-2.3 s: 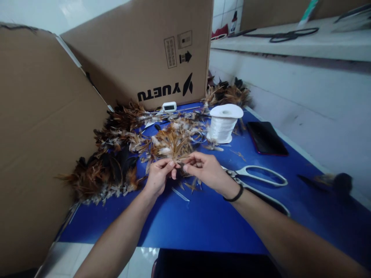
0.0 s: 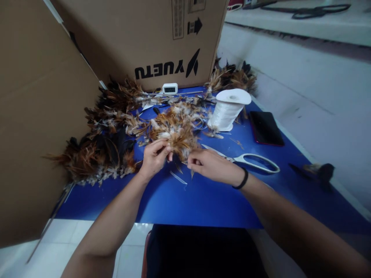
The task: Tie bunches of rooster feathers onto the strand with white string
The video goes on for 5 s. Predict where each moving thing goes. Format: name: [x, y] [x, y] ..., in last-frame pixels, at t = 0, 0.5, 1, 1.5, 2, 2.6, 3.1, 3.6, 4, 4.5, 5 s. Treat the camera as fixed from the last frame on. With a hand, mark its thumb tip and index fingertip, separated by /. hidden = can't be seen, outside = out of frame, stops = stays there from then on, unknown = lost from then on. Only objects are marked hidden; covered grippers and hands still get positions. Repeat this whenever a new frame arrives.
small bunch of brown rooster feathers: [182, 144] [198, 164] [199, 166] [198, 166] [198, 165] [198, 166] [198, 167] [198, 167] [199, 168] [197, 167] [194, 167]
left hand: [172, 147]/[170, 157] [178, 161]/[186, 163] [179, 162]/[185, 164] [180, 162]/[185, 164] [181, 162]/[184, 164] [181, 162]/[184, 164] [181, 163]/[185, 164] stops
right hand: [191, 164]/[192, 169] [204, 155]/[198, 157] [198, 161]/[200, 166] [198, 161]/[200, 165] [198, 160]/[200, 163] [197, 161]/[202, 165] [196, 163]/[197, 167] [197, 160]/[195, 166] [196, 162]/[194, 166] [196, 163]/[197, 168] [195, 163]/[196, 168]

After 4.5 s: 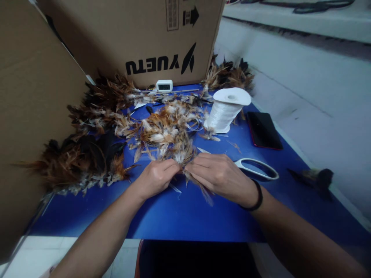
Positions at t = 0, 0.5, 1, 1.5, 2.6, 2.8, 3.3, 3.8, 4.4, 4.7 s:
small bunch of brown rooster feathers: [192, 175] [189, 174] [178, 146] [182, 149] [147, 131] [146, 129] [139, 128] [142, 129] [145, 130] [147, 130]
white-handled scissors: [242, 164] [242, 164] [242, 164] [242, 164] [228, 168] [229, 170] [232, 172] stops
thin white ribbon string: hidden hidden hidden hidden hidden hidden hidden [198, 130] [196, 119] [193, 122]
left hand: [172, 170]/[180, 172] [173, 169]/[180, 172] [167, 154]/[171, 160] [176, 162]/[177, 170] [156, 146]/[154, 148] [153, 144]/[151, 146] [149, 143]/[147, 143] [149, 144]/[150, 144] [149, 143]/[151, 144] [151, 144]/[153, 145]
right hand: [190, 171]/[192, 176] [189, 172]/[191, 176] [202, 152]/[195, 149] [178, 164]/[178, 166] [225, 173]/[226, 169] [230, 173]/[230, 169] [229, 170]/[229, 168] [199, 133]/[197, 131] [198, 112]/[198, 114] [193, 119]/[196, 114]

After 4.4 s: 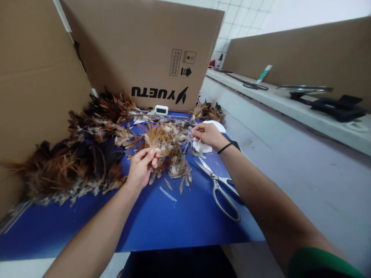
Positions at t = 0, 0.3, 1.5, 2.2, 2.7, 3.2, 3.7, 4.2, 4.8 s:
small bunch of brown rooster feathers: [154, 141] [156, 141] [179, 155] [173, 151] [156, 138] [159, 140] [163, 140] [163, 141] [171, 146]
thin white ribbon string: [191, 138] [192, 139] [186, 165] [184, 164] [177, 141] [182, 137] [184, 134] [188, 140] [221, 164]
left hand: [157, 151]/[157, 153] [159, 152]/[158, 154] [175, 167]/[176, 171] [172, 161]/[172, 167] [158, 151]/[158, 153] [162, 152]/[162, 155] [164, 154]/[165, 157] [165, 153]/[166, 157] [168, 157]/[169, 161]
right hand: [192, 133]/[193, 135] [193, 137]/[194, 134] [199, 165]/[194, 162] [199, 165]/[194, 166] [196, 132]/[194, 135] [209, 119]/[206, 121] [206, 115]/[204, 116] [236, 125]/[233, 126] [173, 162]/[169, 161]

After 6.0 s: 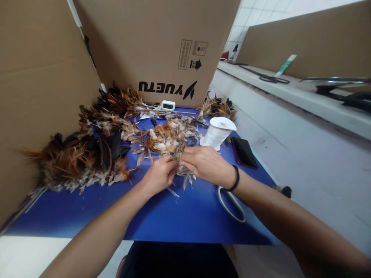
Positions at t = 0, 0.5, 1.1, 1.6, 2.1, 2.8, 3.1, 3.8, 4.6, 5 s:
small bunch of brown rooster feathers: [180, 158] [179, 143] [190, 151] [189, 154] [188, 155] [190, 157] [188, 162] [192, 169] stops
thin white ribbon string: [212, 165] [218, 160] [225, 164] [199, 180] [200, 183] [202, 183] [201, 185] [191, 172] [189, 161] [183, 172]
left hand: [177, 167]/[181, 170] [173, 155]/[174, 160] [180, 163]/[182, 166] [181, 164]/[184, 162] [185, 165]/[184, 168] [185, 168]/[185, 169] [186, 168]/[184, 170] [191, 171]/[182, 169] stops
right hand: [183, 161]/[185, 166] [175, 156]/[175, 158] [185, 158]/[186, 166] [187, 161]/[190, 170] [186, 163]/[189, 171] [188, 165]/[191, 172] [188, 172]/[185, 174] [198, 171]/[195, 176] [200, 166]/[194, 169] [190, 171]/[189, 174]

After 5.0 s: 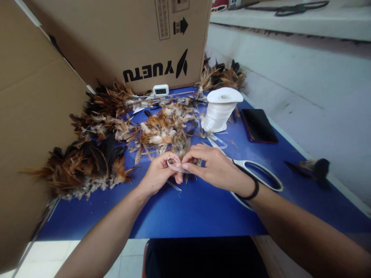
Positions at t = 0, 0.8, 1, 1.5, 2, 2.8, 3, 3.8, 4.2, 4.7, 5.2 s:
thin white ribbon string: [176, 167] [180, 159] [179, 156] [180, 165] [180, 166] [179, 165] [178, 165] [175, 159] [177, 162] stops
left hand: [183, 164]/[179, 164] [181, 162]/[177, 162] [182, 163]/[178, 163] [183, 165]/[179, 165] [184, 166]/[180, 166] [182, 164]/[179, 163] [181, 163]/[177, 164] [180, 164]/[172, 161] stops
right hand: [183, 165]/[183, 168] [195, 154]/[190, 165] [194, 159]/[185, 161] [187, 161]/[185, 164] [186, 164]/[185, 167] [185, 162]/[185, 167] [184, 163]/[184, 168] [184, 161]/[178, 163] [184, 161]/[179, 164] [184, 163]/[181, 165] [181, 163]/[183, 168]

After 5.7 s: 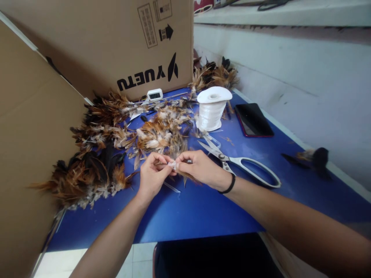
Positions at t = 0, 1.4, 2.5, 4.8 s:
small bunch of brown rooster feathers: [185, 170] [178, 170] [181, 166] [166, 158]
thin white ribbon string: [173, 164] [172, 168] [172, 169] [186, 153]
left hand: [175, 165]/[163, 163] [172, 164]/[164, 163] [172, 160]/[165, 157] [168, 163]/[160, 152]

